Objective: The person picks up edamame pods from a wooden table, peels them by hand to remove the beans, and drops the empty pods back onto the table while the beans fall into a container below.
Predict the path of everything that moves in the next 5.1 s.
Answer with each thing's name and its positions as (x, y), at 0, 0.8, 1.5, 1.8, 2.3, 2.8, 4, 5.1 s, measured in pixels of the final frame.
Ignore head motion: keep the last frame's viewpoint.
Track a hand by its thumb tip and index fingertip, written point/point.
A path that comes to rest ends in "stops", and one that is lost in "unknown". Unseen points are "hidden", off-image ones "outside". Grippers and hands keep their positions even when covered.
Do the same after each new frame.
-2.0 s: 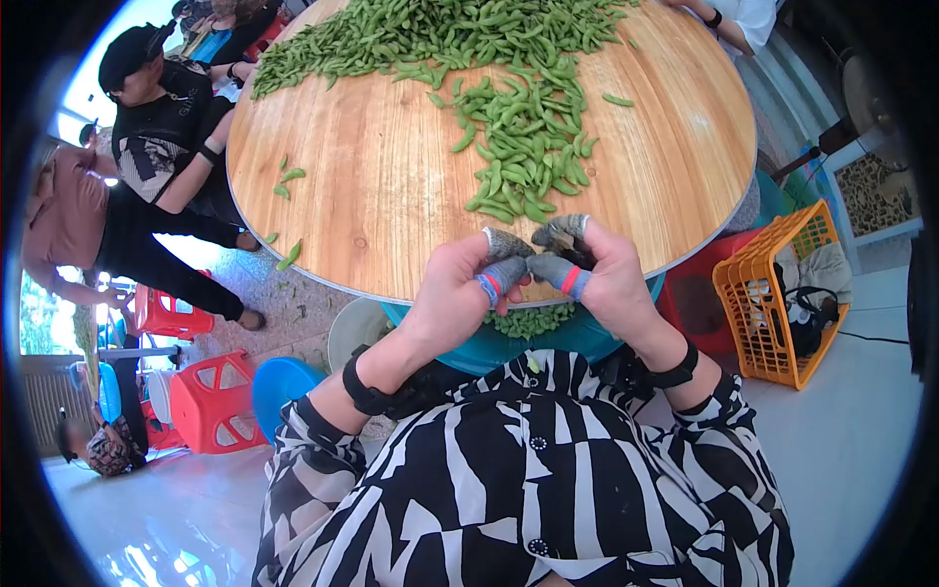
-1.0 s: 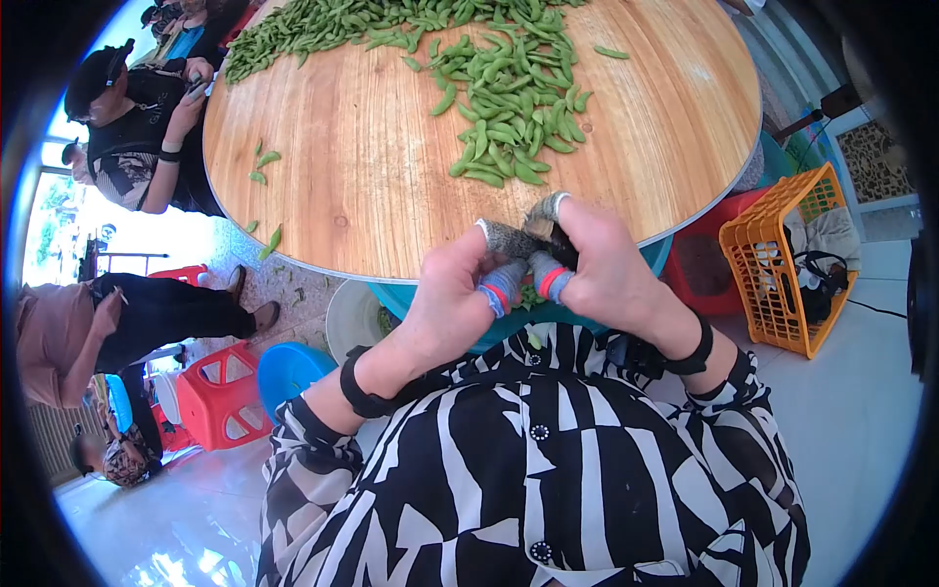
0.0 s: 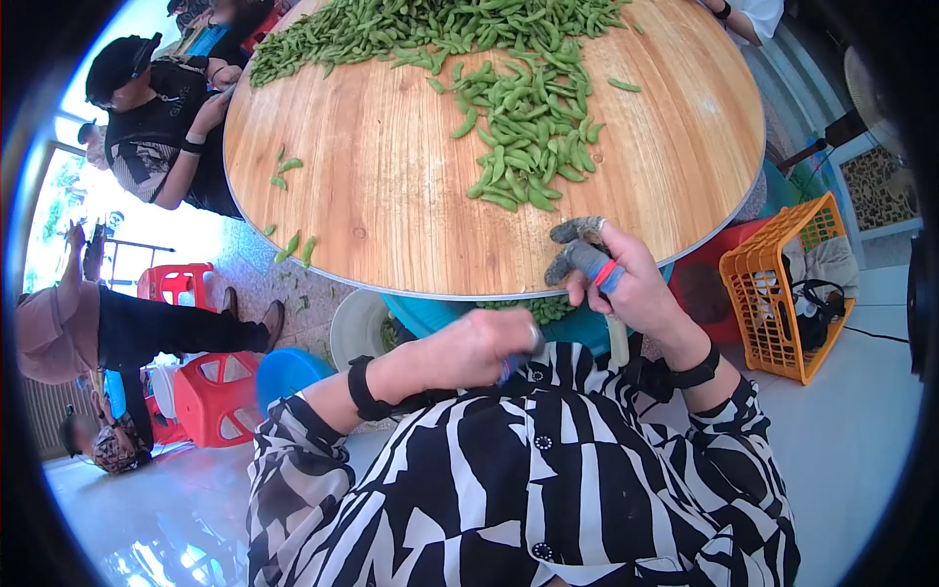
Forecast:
small knife with cream handle: (616, 335) (613, 369) (596, 331) (599, 330) (605, 333) (610, 336) (598, 345) hidden
green edamame pod: hidden (481, 175) (542, 197) (544, 204) (537, 244) (547, 260) (541, 236) (525, 270)
left hand: (498, 359)/(527, 351) (465, 197)/(478, 176) (527, 213)/(522, 176) (529, 215)/(515, 180) (513, 204)/(518, 191) (536, 281)/(541, 238) (530, 245)/(519, 203) (517, 264)/(528, 218)
right hand: (576, 258)/(558, 246) (580, 273)/(552, 277) (578, 226)/(541, 203) (574, 232)/(541, 198) (560, 274)/(548, 226) (565, 262)/(555, 246) (568, 256)/(532, 234) (547, 281)/(543, 246)

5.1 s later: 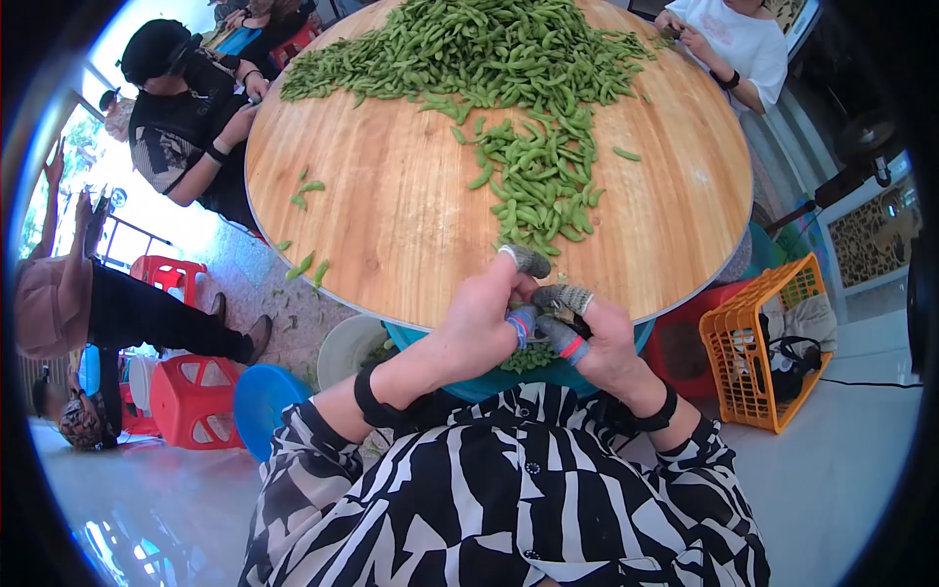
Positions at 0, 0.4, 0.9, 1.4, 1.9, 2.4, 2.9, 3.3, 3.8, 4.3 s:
small knife with cream handle: hidden hidden (605, 371) (592, 374) (577, 375) (582, 374) (593, 382) (583, 387) (598, 355) (616, 348)
green edamame pod: hidden (504, 255) (504, 255) (510, 255) (541, 264) (541, 269) (546, 272) (539, 264) (542, 274) (529, 284)
left hand: (518, 310)/(532, 271) (506, 327)/(508, 289) (435, 266)/(456, 245) (499, 267)/(505, 248) (527, 266)/(522, 243) (526, 270)/(521, 244) (532, 285)/(534, 262) (521, 279)/(528, 259) (528, 282)/(529, 277) (514, 294)/(514, 272)
right hand: (543, 327)/(544, 296) (544, 370)/(533, 344) (604, 292)/(573, 283) (582, 289)/(557, 268) (562, 291)/(539, 258) (563, 293)/(539, 261) (578, 276)/(548, 274) (570, 275)/(546, 276) (559, 285)/(553, 267) (570, 286)/(569, 269)

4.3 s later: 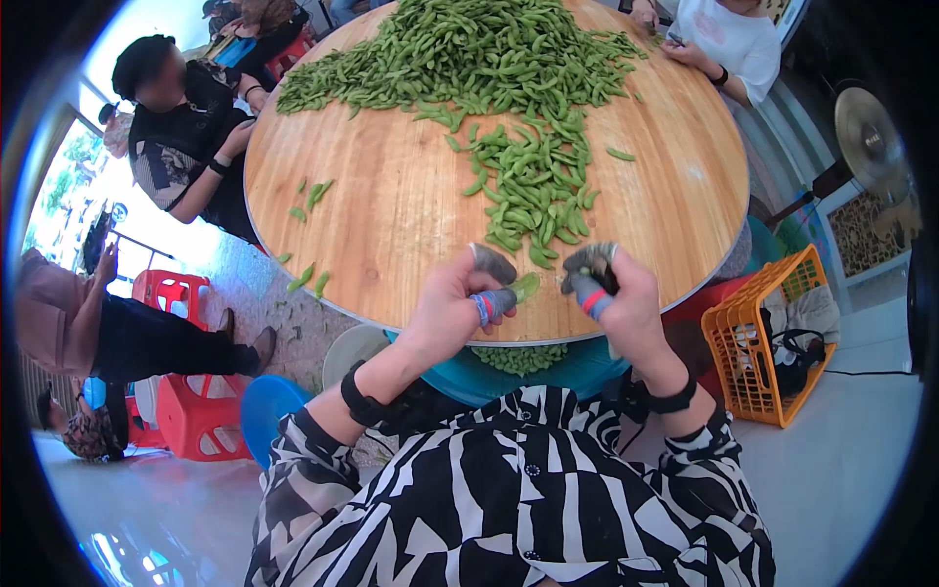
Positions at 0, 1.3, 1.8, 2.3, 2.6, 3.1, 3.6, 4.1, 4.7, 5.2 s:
small knife with cream handle: (613, 348) (596, 377) (572, 372) (569, 375) (585, 375) (602, 385) (600, 399) (585, 393) (592, 392) (599, 384)
green edamame pod: (524, 288) (343, 241) stops
green edamame pod: hidden hidden (522, 260) (531, 265) (536, 272) (557, 311) (527, 306) (537, 303) (533, 300) (544, 312)
left hand: (510, 298)/(510, 276) (495, 250)/(503, 236) (506, 265)/(503, 245) (524, 274)/(519, 247) (520, 272)/(514, 247) (545, 319)/(546, 291) (533, 322)/(538, 291) (529, 313)/(533, 303) (524, 307)/(530, 289) (528, 309)/(537, 303)
right hand: (566, 288)/(564, 271) (587, 294)/(560, 276) (563, 277)/(537, 261) (552, 288)/(528, 265) (552, 298)/(536, 260) (564, 324)/(558, 306) (556, 331)/(542, 330) (558, 322)/(534, 286) (551, 325)/(530, 288) (561, 332)/(538, 298)

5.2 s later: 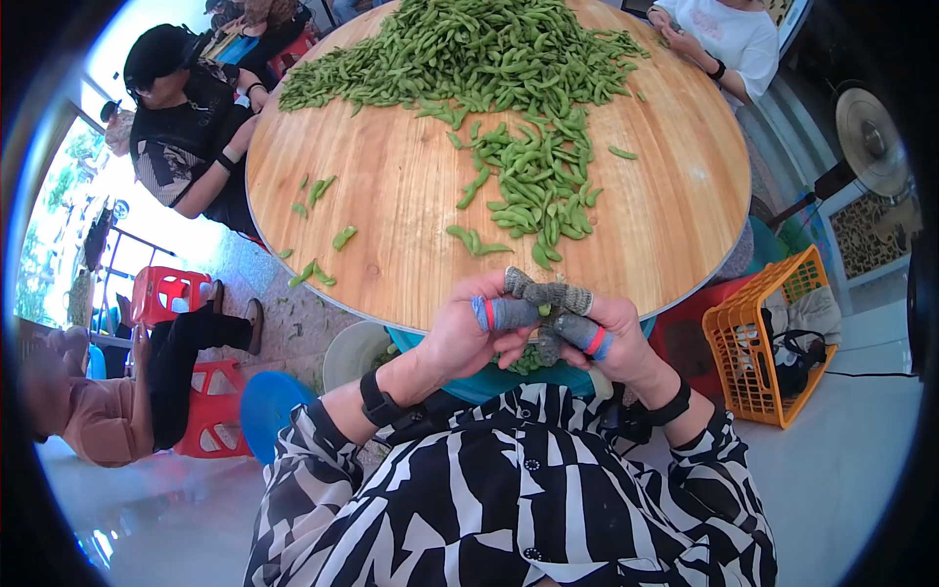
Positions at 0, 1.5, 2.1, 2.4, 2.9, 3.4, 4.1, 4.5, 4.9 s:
small knife with cream handle: (599, 382) hidden (584, 388) (576, 394) (573, 379) (579, 382) (580, 380) (585, 389) (583, 388)
green edamame pod: (544, 310) hidden (332, 272) stops
green edamame pod: (459, 233) (459, 233) (489, 248) (506, 256) (535, 271) (533, 281) stops
left hand: (528, 306)/(538, 300) (519, 363)/(521, 367) (475, 243)/(465, 232) (480, 250)/(478, 239) (522, 282)/(521, 258) (513, 290)/(516, 268) (511, 283)/(507, 259) (512, 287)/(517, 264) (520, 290)/(513, 285)
right hand: (561, 329)/(539, 295) (540, 366)/(546, 346) (577, 291)/(547, 298) (578, 302)/(551, 301) (565, 286)/(535, 263) (555, 297)/(530, 272) (557, 294)/(532, 285) (564, 281)/(535, 282) (560, 289)/(530, 284)

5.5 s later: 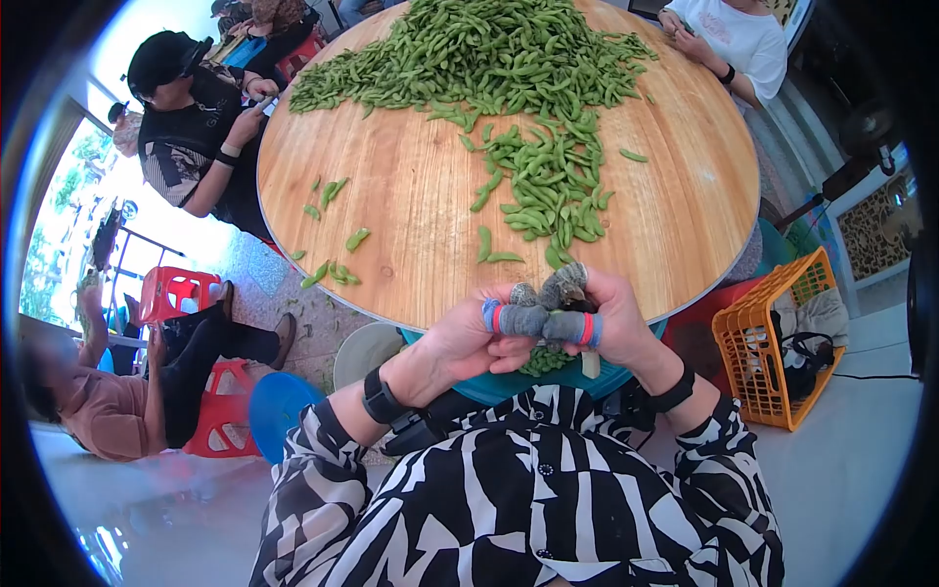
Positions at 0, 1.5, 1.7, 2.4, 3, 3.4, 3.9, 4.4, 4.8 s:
small knife with cream handle: (590, 361) (594, 369) (594, 373) (607, 375) (609, 383) (602, 398) (596, 395) (601, 394) (609, 389)
green edamame pod: (484, 242) (548, 265) (550, 266) (549, 296) (564, 305) (556, 330) (550, 298) (553, 302) (553, 306)
left hand: (531, 307)/(532, 314) (528, 276)/(528, 261) (538, 282)/(537, 265) (532, 289)/(541, 284) (547, 310)/(549, 282) (547, 345)/(553, 324) (550, 318)/(544, 306) (545, 315)/(553, 294) (534, 313)/(544, 301)
right hand: (546, 324)/(547, 304) (582, 276)/(555, 257) (577, 286)/(547, 262) (569, 317)/(546, 290) (575, 316)/(567, 302) (565, 335)/(552, 327) (576, 319)/(548, 295) (575, 323)/(550, 289) (570, 327)/(550, 294)

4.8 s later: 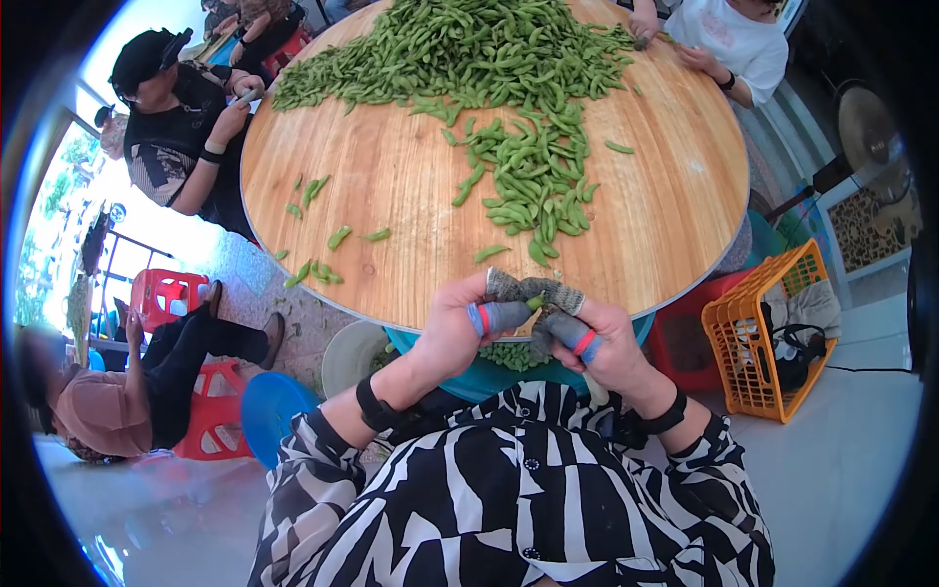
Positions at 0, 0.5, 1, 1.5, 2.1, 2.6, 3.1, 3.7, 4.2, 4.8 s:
small knife with cream handle: (594, 386) (591, 383) (587, 381) (584, 378) (585, 381) (594, 381) (602, 382) (572, 371) (577, 372) (577, 380)
green edamame pod: (534, 302) (544, 312) (468, 283) (392, 255) stops
green edamame pod: (491, 251) (491, 251) (491, 251) (511, 266) (525, 279) (418, 224) (344, 189) stops
green edamame pod: (461, 194) (461, 194) (461, 194) (461, 194) (461, 194) (461, 194) (464, 188) (534, 260) (533, 271) hidden
left hand: (516, 309)/(527, 297) (533, 313)/(539, 307) (456, 263)/(463, 243) (505, 279)/(499, 253) (518, 291)/(506, 258) (535, 317)/(540, 284) (452, 198)/(448, 186) (521, 273)/(520, 262) (519, 284)/(523, 267) (522, 295)/(529, 275)
right hand: (553, 323)/(532, 289) (543, 344)/(534, 300) (542, 350)/(534, 322) (567, 288)/(538, 273) (551, 304)/(525, 273) (543, 341)/(540, 299) (561, 311)/(544, 291) (558, 281)/(529, 262) (556, 290)/(530, 263) (558, 295)/(531, 285)

